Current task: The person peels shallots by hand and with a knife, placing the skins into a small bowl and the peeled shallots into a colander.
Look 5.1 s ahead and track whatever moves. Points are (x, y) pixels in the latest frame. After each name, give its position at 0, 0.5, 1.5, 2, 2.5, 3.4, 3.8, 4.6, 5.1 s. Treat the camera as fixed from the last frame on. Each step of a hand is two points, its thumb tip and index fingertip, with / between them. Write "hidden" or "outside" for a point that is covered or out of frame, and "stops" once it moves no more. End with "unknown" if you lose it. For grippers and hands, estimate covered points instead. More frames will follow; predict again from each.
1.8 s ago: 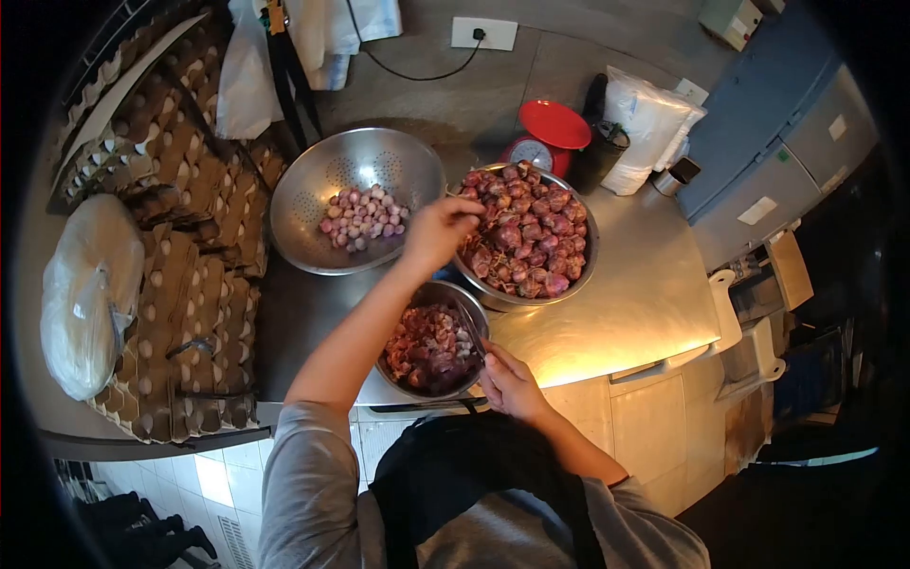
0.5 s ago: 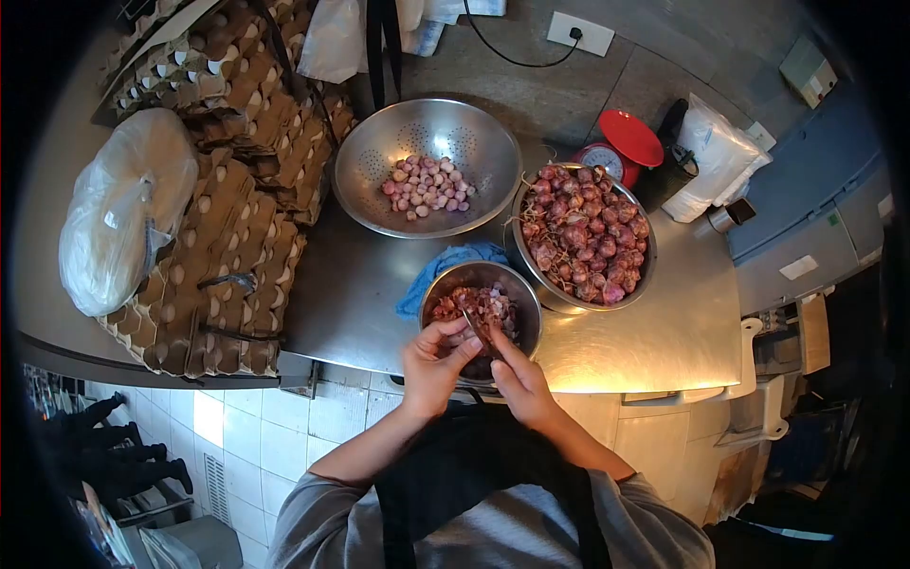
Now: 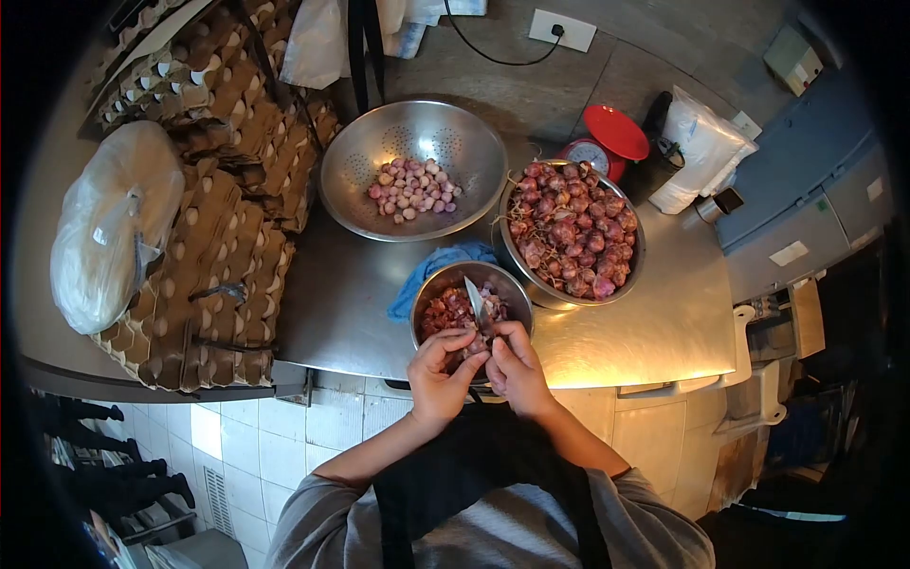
small paring knife: (479, 310) (500, 314) (491, 351) (486, 350) (485, 319) (497, 329) (488, 321) (486, 319) (509, 311)
small shallot: (476, 343) (460, 324) (473, 344) (466, 351) (480, 339) (462, 332) (475, 327) (473, 321) (486, 318)
left hand: (480, 358)/(472, 340) (448, 319)/(456, 307) (467, 342)/(477, 328) (466, 349)/(469, 338) (475, 346)/(472, 318) (470, 334)/(468, 312) (485, 343)/(464, 304) (481, 332)/(462, 301) (482, 333)/(469, 300)
right hand: (499, 340)/(491, 336) (513, 342)/(499, 316) (510, 386)/(506, 347) (496, 378)/(499, 341) (499, 350)/(494, 333) (510, 361)/(499, 324) (502, 357)/(499, 318) (498, 350)/(497, 314) (517, 332)/(508, 309)

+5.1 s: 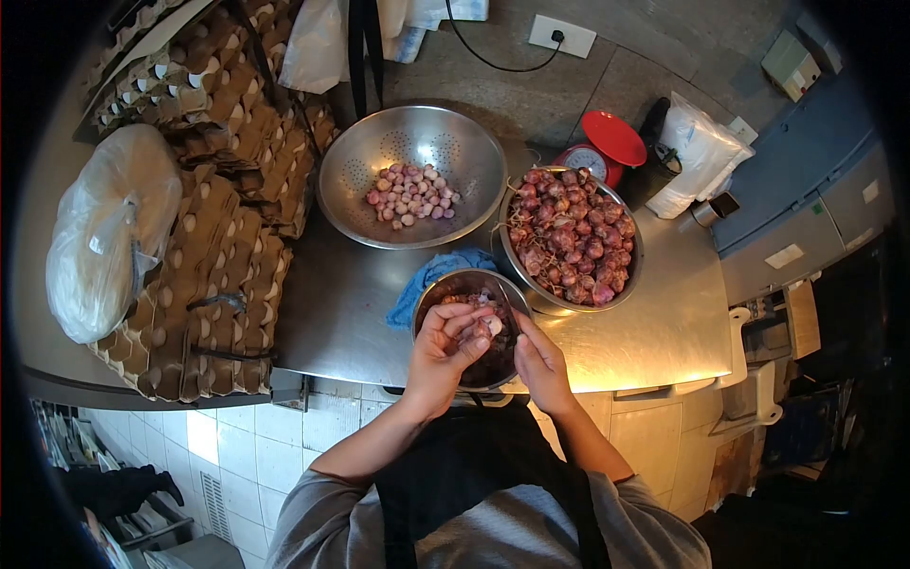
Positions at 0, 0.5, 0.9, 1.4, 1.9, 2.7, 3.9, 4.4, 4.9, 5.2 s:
small paring knife: (510, 319) (513, 316) (511, 319) (515, 317) (498, 324) (517, 317) (487, 328) (482, 331) (509, 320) (491, 343)
small shallot: (489, 327) (485, 318) (488, 325) (479, 325) (483, 332) (471, 323) (480, 334) (477, 342) (486, 342) (475, 339)
left hand: (485, 342)/(472, 309) (473, 324)/(479, 307) (480, 331)/(483, 314) (479, 330)/(480, 309) (486, 344)/(478, 323) (464, 326)/(467, 311) (470, 330)/(475, 329) (469, 332)/(478, 328) (478, 337)/(488, 327) (473, 335)/(474, 329)
right hand: (519, 340)/(509, 317) (522, 343)/(509, 313) (522, 344)/(510, 318) (524, 351)/(518, 317) (512, 355)/(500, 327) (524, 343)/(517, 315) (505, 357)/(500, 325) (505, 364)/(500, 327) (521, 352)/(513, 320) (508, 368)/(501, 333)

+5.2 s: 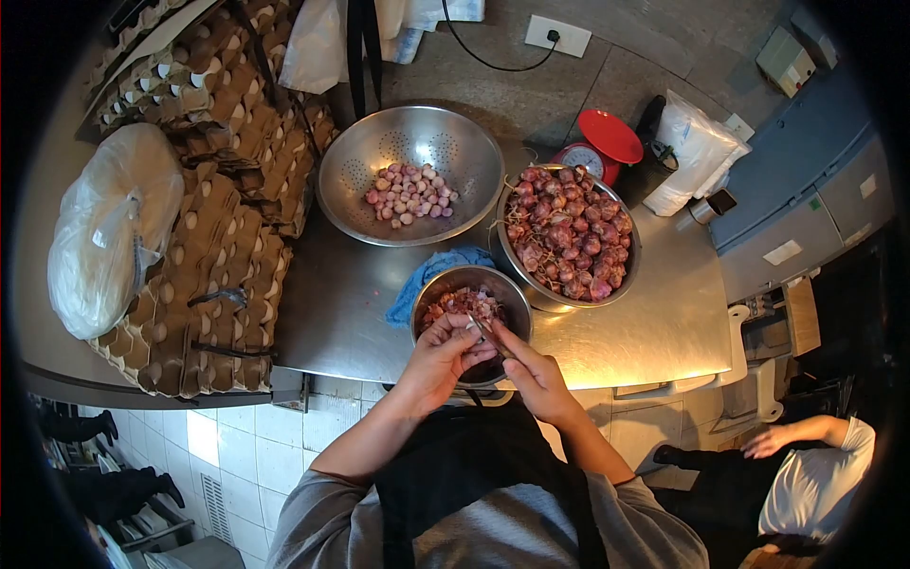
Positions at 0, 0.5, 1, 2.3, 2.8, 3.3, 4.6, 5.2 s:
small paring knife: (489, 337) (486, 335) (485, 324) (494, 311) (507, 302) (499, 309) (547, 339) (486, 334)
small shallot: (473, 333) (472, 338) (477, 334) (483, 300) (486, 307) (459, 283) hidden hidden
purple shallot: hidden hidden hidden hidden hidden hidden (597, 230) (470, 314)
left hand: (471, 329)/(472, 323) (471, 328)/(472, 322) (473, 323)/(478, 317) (482, 306)/(488, 289) (486, 316)/(488, 293) (463, 292)/(453, 271) (601, 241)/(604, 220) (468, 316)/(471, 297)
right hand: (507, 362)/(499, 327) (506, 362)/(499, 327) (508, 355)/(501, 321) (512, 339)/(505, 305) (519, 334)/(511, 308) (512, 344)/(507, 319) (558, 363)/(540, 341) (502, 365)/(498, 327)

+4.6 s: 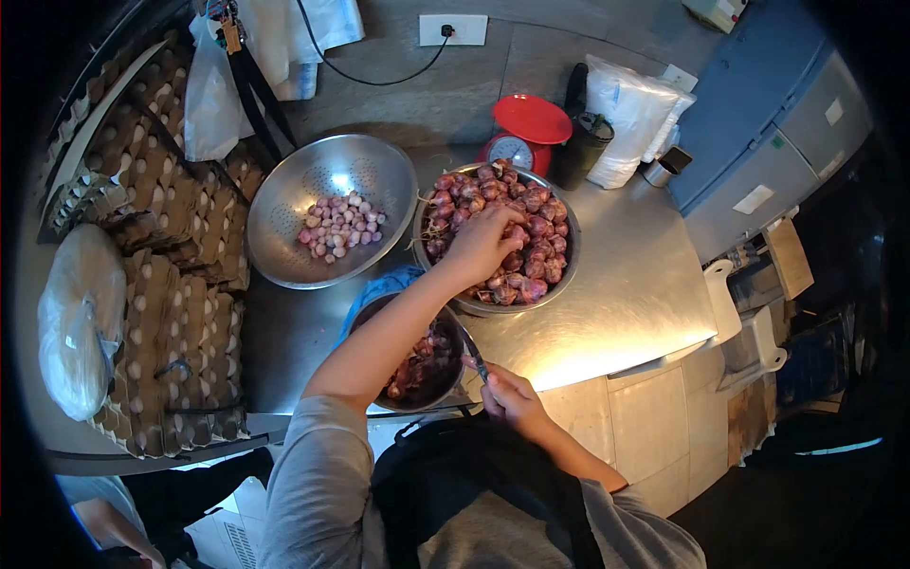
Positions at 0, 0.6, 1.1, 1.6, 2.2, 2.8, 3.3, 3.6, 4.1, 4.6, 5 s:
small paring knife: (475, 356) (405, 363) (392, 338) (404, 334) (411, 352) (401, 361) (415, 335) (413, 337) (426, 339) (416, 361) (412, 354)
purple shallot: (515, 228) (381, 348) (391, 359) (389, 353) (386, 354) (388, 369) (405, 356) (407, 356) (399, 358) stops
left hand: (520, 239)/(522, 216) (378, 350)/(381, 331) (396, 370)/(387, 348) (393, 358)/(391, 333) (377, 352)/(384, 336) (391, 370)/(392, 351) (405, 371)/(400, 344) (409, 367)/(399, 338) (397, 368)/(396, 341) (398, 363)/(394, 350) (405, 369)/(380, 345)
right hand: (489, 379)/(470, 359) (426, 391)/(416, 353) (410, 371)/(404, 353) (419, 360)/(415, 347) (435, 392)/(425, 362) (420, 390)/(416, 352) (428, 366)/(422, 354) (427, 369)/(422, 361) (437, 362)/(438, 322) (429, 387)/(420, 348) (427, 384)/(421, 350)

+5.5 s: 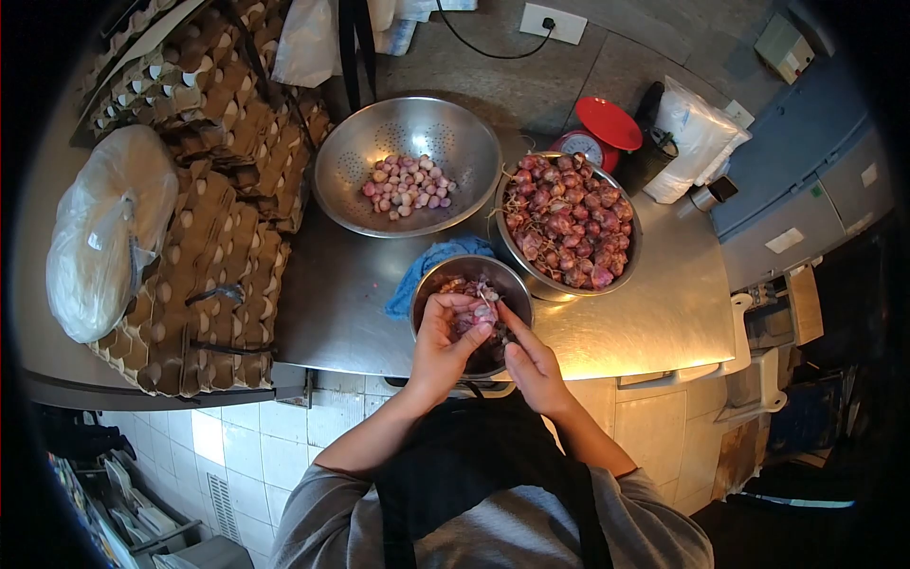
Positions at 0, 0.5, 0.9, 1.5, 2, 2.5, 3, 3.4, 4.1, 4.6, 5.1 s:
small paring knife: (496, 314) (517, 296) (500, 315) (514, 304) (502, 303) (506, 310) (490, 317) (506, 314) (520, 296) (494, 313) (515, 293)
left hand: (489, 327)/(471, 302) (489, 328)/(485, 305) (486, 322)/(482, 300) (485, 321)/(483, 297) (482, 317)/(483, 299) (485, 318)/(487, 296) (487, 326)/(483, 299) (491, 329)/(483, 301) (493, 332)/(490, 304) (489, 325)/(480, 305) (490, 322)/(485, 299)
right hand: (508, 344)/(502, 315) (526, 320)/(517, 297) (511, 344)/(504, 316) (520, 327)/(515, 298) (514, 337)/(506, 308) (519, 333)/(506, 306) (507, 346)/(506, 304) (517, 341)/(510, 308) (531, 319)/(525, 290) (507, 347)/(504, 311) (524, 316)/(518, 288)

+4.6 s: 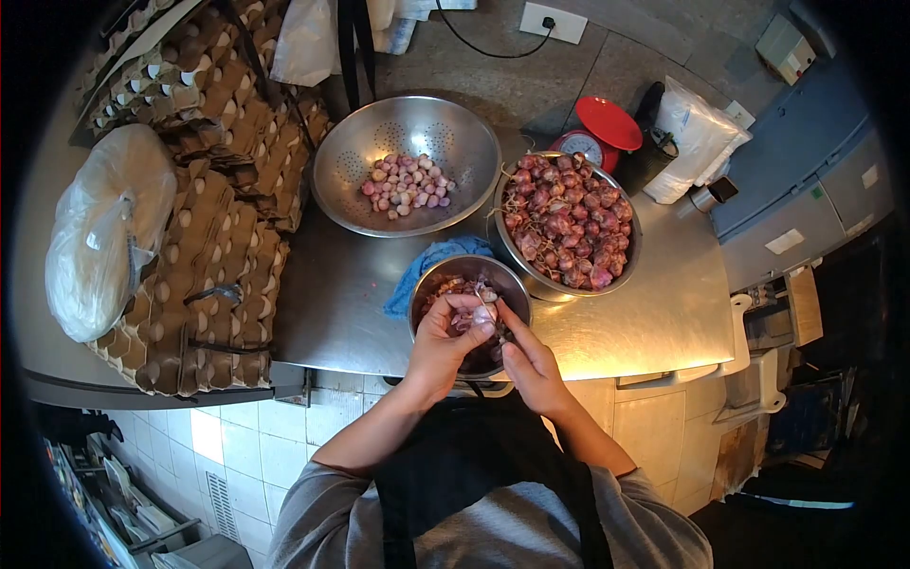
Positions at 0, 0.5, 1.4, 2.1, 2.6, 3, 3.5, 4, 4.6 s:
small paring knife: (492, 313) (513, 293) (487, 304) (490, 296) (482, 298) (518, 275) (487, 282) (496, 283) (494, 305)
purple shallot: (482, 316) (485, 311) (473, 305) (478, 305) (474, 303) (474, 291) (478, 290) (477, 292) hidden
left hand: (487, 325)/(478, 305) (488, 322)/(483, 300) (483, 314)/(474, 289) (485, 319)/(471, 290) (484, 314)/(469, 290) (478, 302)/(470, 277) (481, 300)/(475, 281) (477, 298)/(474, 282) (465, 186)/(463, 161)
right hand: (505, 347)/(503, 311) (522, 317)/(517, 289) (503, 332)/(499, 295) (506, 328)/(501, 296) (506, 330)/(500, 299) (529, 302)/(524, 271) (504, 319)/(502, 284) (509, 313)/(502, 287) (509, 332)/(499, 314)

